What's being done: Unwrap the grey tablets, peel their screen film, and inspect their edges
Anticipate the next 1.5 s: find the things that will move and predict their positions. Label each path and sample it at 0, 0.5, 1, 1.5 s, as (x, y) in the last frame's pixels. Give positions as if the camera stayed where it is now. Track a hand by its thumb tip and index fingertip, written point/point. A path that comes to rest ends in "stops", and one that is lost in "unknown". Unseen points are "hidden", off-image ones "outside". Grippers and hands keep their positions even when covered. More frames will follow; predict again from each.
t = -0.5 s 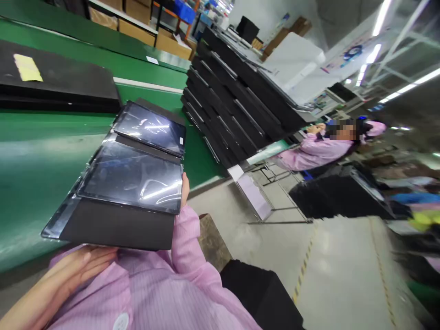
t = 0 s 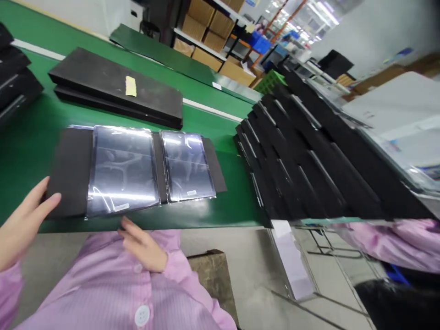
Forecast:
black foam tray with two wrapped tablets: (169, 173) (154, 167) (151, 158) (143, 157)
right hand: (125, 241)/(125, 210) (215, 170)/(213, 170) (204, 170)/(206, 167) (157, 127)/(157, 118)

